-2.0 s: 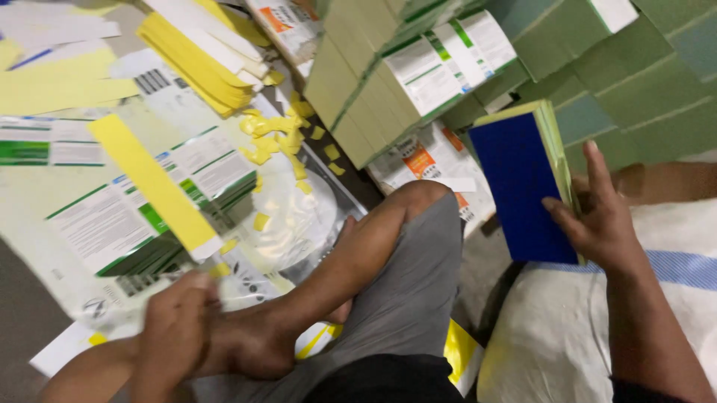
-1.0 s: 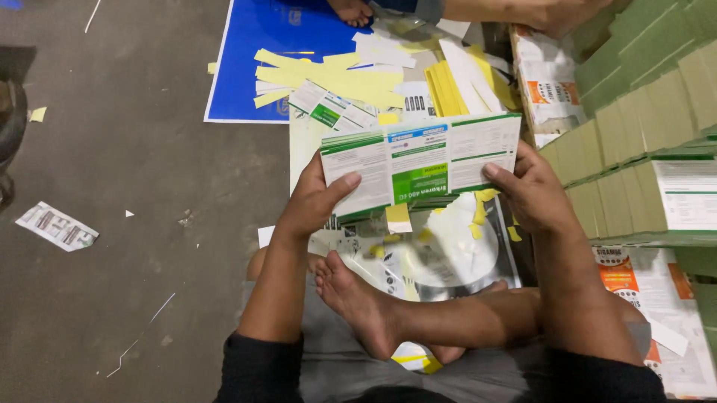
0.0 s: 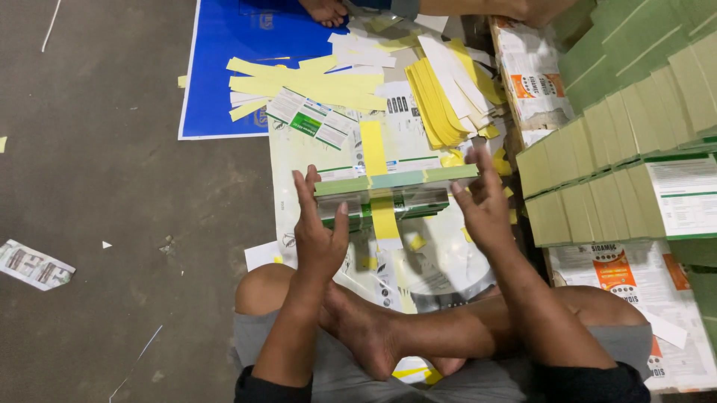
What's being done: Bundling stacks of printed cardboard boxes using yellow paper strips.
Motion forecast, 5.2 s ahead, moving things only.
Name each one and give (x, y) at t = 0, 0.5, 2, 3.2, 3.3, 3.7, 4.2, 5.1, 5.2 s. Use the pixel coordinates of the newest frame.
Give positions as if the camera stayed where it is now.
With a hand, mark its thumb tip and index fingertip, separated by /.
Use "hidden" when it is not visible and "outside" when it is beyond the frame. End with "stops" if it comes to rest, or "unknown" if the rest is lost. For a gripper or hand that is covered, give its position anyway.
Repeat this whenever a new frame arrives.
stack of green and white printed boxes: (397, 181) (390, 179) (382, 181) (375, 184) (376, 186) (375, 183) (367, 183) stops
yellow paper strip with white back: (375, 166) (375, 166) (375, 166) (375, 166) (375, 166) (375, 166) (345, 143) (327, 145) (326, 167)
left hand: (340, 205)/(309, 170) (322, 204)/(304, 176) (311, 197)/(311, 196) (319, 202)/(306, 184) (340, 205)/(335, 186) (370, 215)/(364, 199) stops
right hand: (454, 187)/(484, 145) (454, 186)/(457, 157) (455, 181)/(450, 178) (442, 184)/(444, 178) (442, 185)/(445, 179) (426, 143)/(434, 128) (367, 133)/(370, 105) (380, 143)/(379, 134) (384, 168)/(381, 158)

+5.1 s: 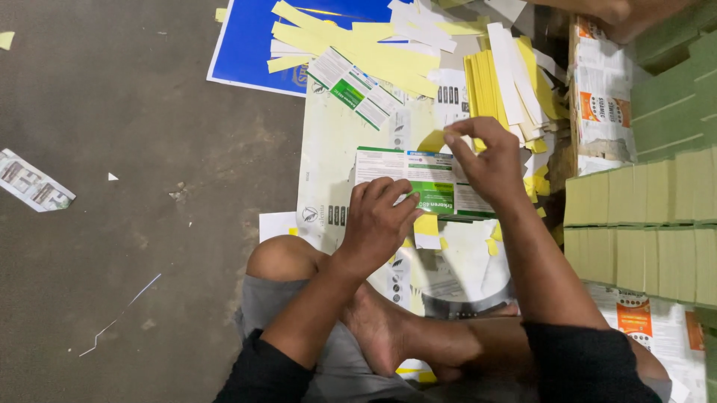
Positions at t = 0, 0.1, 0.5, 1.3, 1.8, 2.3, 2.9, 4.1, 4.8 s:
yellow paper strip with white back: (431, 143) (429, 171) (429, 173) (430, 183) (428, 186) (425, 180) (430, 192) stops
yellow paper strip with white back: hidden hidden hidden hidden hidden hidden hidden (501, 80) (467, 167)
left hand: (419, 215)/(417, 197) (419, 216)/(416, 198) (420, 215)/(415, 198) (416, 214)/(419, 195) (401, 204)/(416, 198) (390, 199)/(415, 173) (399, 205)/(415, 179) (318, 164)/(316, 149) (388, 207)/(388, 200)
right hand: (448, 140)/(449, 130) (447, 169)/(448, 158) (435, 197)/(432, 187) (424, 257)/(433, 222) (433, 197)/(446, 193) (425, 188)/(434, 184) (420, 184)/(445, 150) (500, 143)/(509, 135) (493, 210)/(505, 193)

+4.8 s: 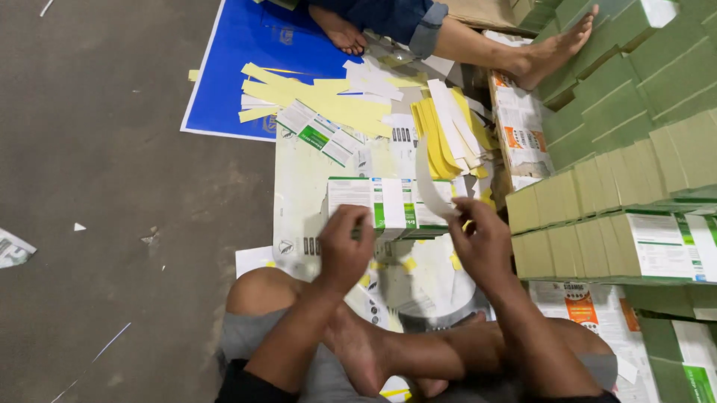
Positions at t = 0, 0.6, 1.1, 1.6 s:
yellow paper strip with white back: (426, 182) (456, 193) (444, 182) (437, 175)
left hand: (364, 219)/(364, 213) (402, 253)/(403, 250) (401, 254)/(405, 251) (410, 258)/(410, 250)
right hand: (450, 215)/(458, 201) (416, 262)/(419, 244) (417, 255)/(422, 234) (418, 255)/(425, 233)

